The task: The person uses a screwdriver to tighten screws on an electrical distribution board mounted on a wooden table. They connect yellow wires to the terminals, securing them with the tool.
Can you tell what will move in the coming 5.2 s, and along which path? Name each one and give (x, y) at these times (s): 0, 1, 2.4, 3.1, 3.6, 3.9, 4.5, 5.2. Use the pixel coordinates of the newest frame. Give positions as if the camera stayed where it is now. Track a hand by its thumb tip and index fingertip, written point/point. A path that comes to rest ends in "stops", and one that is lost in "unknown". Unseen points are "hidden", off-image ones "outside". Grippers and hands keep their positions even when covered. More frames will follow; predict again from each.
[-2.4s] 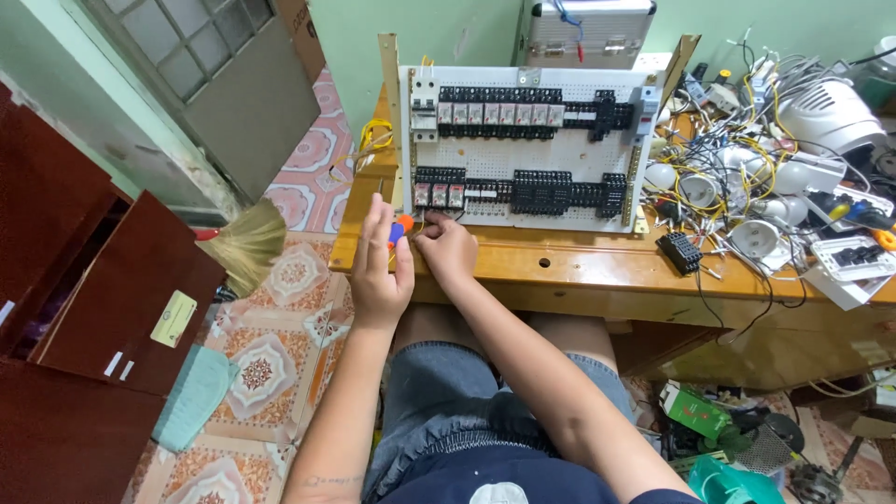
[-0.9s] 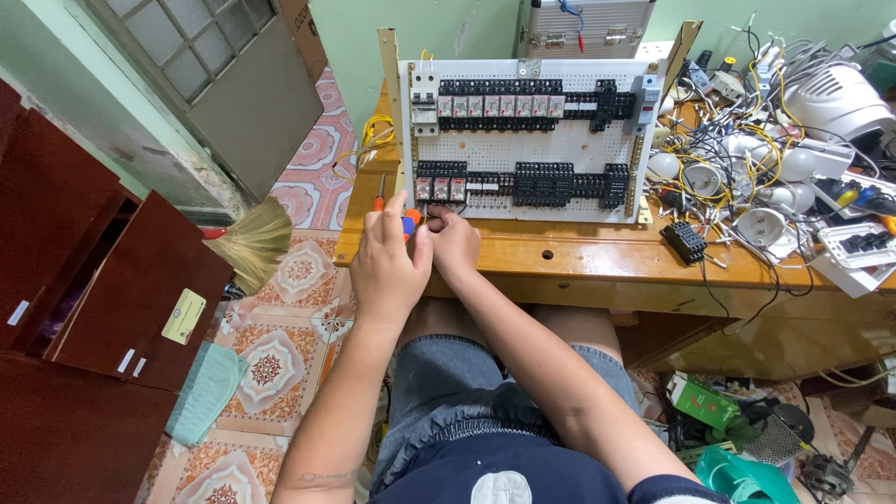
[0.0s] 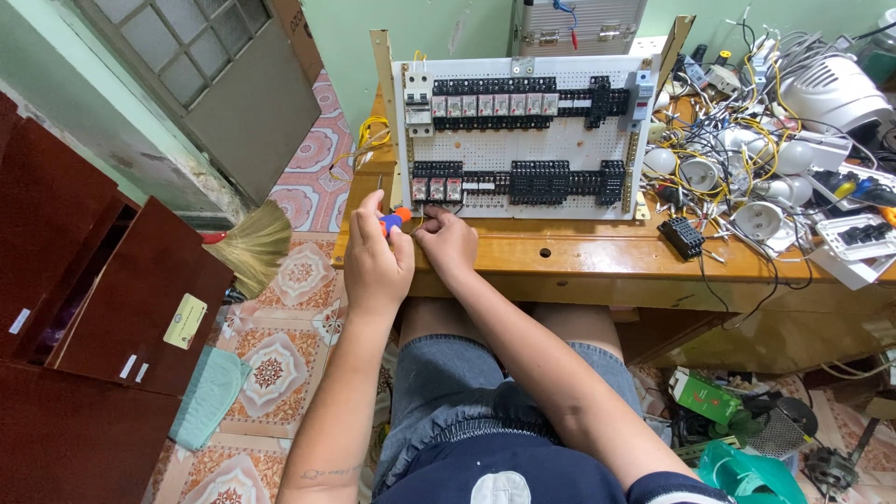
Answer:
left hand: (391, 223)/(379, 190) (399, 224)/(380, 183) (405, 221)/(395, 182) (410, 228)/(383, 181) (401, 221)/(385, 188) (411, 217)/(379, 178) (409, 222)/(394, 192) (408, 224)/(406, 203)

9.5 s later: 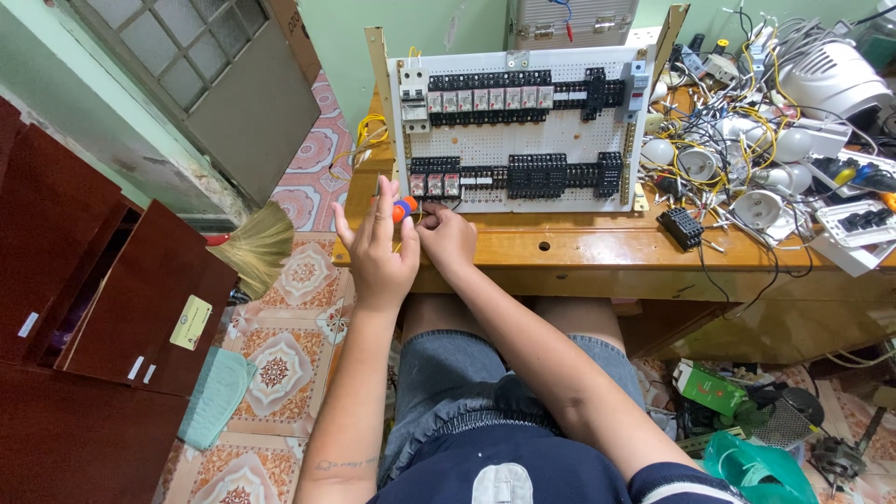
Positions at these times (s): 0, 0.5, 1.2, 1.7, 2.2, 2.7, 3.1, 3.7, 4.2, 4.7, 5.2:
orange and blue screwdriver: (407, 206) (405, 205) (403, 205) (403, 207) (406, 208) (420, 213) (450, 200) (460, 194) (468, 193) hidden hidden
short yellow wire: (420, 217) (420, 217) (426, 225) (444, 228) (454, 218) (452, 215) (464, 212) (467, 212) hidden hidden hidden
left hand: (407, 217)/(386, 178) (402, 218)/(389, 178) (401, 219)/(388, 182) (404, 220)/(392, 185) (409, 223)/(396, 192) (421, 226)/(411, 206) (453, 216)/(445, 197) (464, 213)/(461, 196) (479, 203)/(467, 173) (482, 198)/(479, 157) (482, 201)/(478, 143)
right hand: (419, 230)/(420, 208) (413, 226)/(420, 208) (432, 243)/(431, 234) (471, 245)/(468, 235) (482, 225)/(482, 217) (476, 197)/(481, 196) (476, 203)/(476, 199) (474, 204)/(483, 192) (472, 206)/(467, 211) stops

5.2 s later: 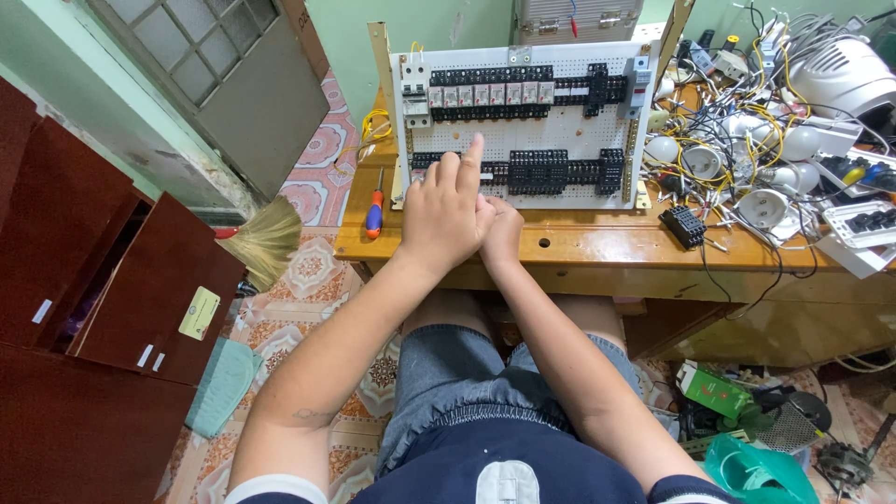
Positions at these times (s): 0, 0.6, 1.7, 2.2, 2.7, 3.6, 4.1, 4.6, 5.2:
left hand: (481, 197)/(478, 139) (472, 190)/(470, 166) (470, 190)/(459, 130) (469, 187)/(456, 129) (469, 186)/(455, 130) (475, 187)/(463, 136) (474, 190)/(464, 133) (475, 182)/(469, 133) (484, 193)/(479, 160)
right hand: (479, 204)/(473, 208) (472, 205)/(471, 207) (470, 203)/(470, 207) (470, 201)/(469, 208) (470, 187)/(482, 220) (472, 192)/(472, 203) stops

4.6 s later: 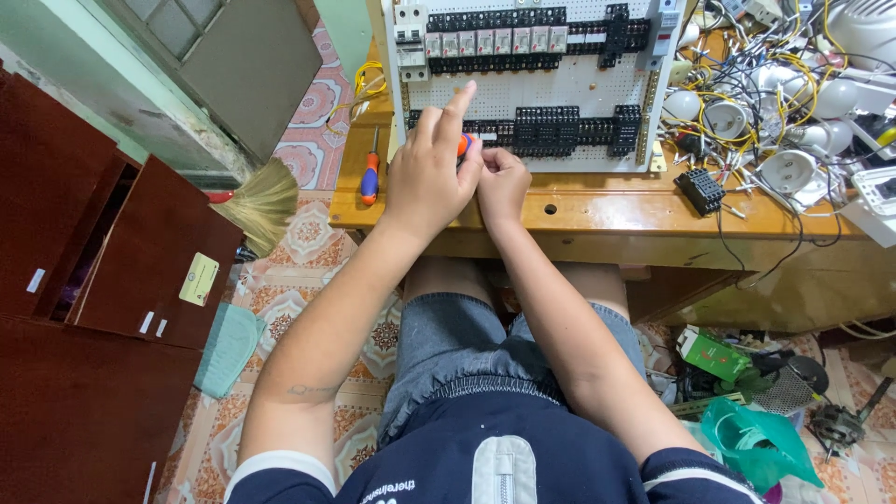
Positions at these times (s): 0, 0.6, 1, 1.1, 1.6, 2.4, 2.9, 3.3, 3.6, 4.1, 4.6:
orange and blue screwdriver: (462, 144) (474, 152) (457, 151) (457, 149) (466, 149) (480, 149) stops
left hand: (477, 144)/(470, 87) (487, 156)/(482, 119) (484, 158)/(480, 128) (478, 156)/(483, 131) (488, 158)/(490, 133) (476, 158)/(483, 128) (475, 160)/(480, 128) (476, 156)/(476, 128) (487, 161)/(486, 133) (493, 168)/(494, 140) (489, 167)/(495, 138)

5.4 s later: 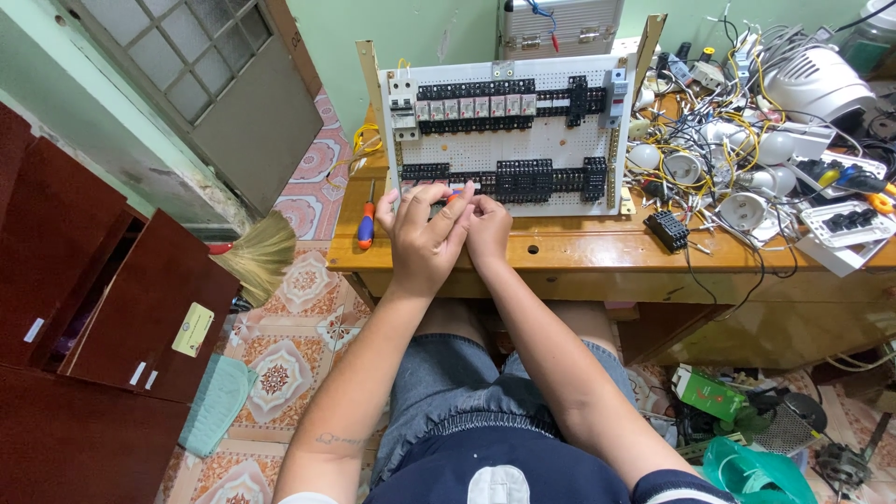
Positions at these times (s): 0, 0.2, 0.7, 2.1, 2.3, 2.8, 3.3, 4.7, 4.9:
orange and blue screwdriver: (454, 199) (452, 195) (452, 194) (463, 201) (465, 207) (331, 218) (361, 207) (376, 191) (376, 192)
left hand: (470, 206)/(475, 190) (461, 205)/(474, 184) (462, 204)/(473, 180) (471, 215)/(484, 191) (461, 232)/(447, 213) (334, 222)/(340, 211) (378, 204)/(363, 192) (394, 197)/(388, 188) (393, 198)/(389, 188)
right hand: (462, 204)/(460, 203) (458, 203)/(460, 204) (459, 203)/(458, 204) (465, 210)/(464, 210) (479, 228)/(478, 219) (681, 170)/(682, 163) (661, 149)/(673, 156) (700, 101)/(714, 92) (648, 176)/(663, 159)

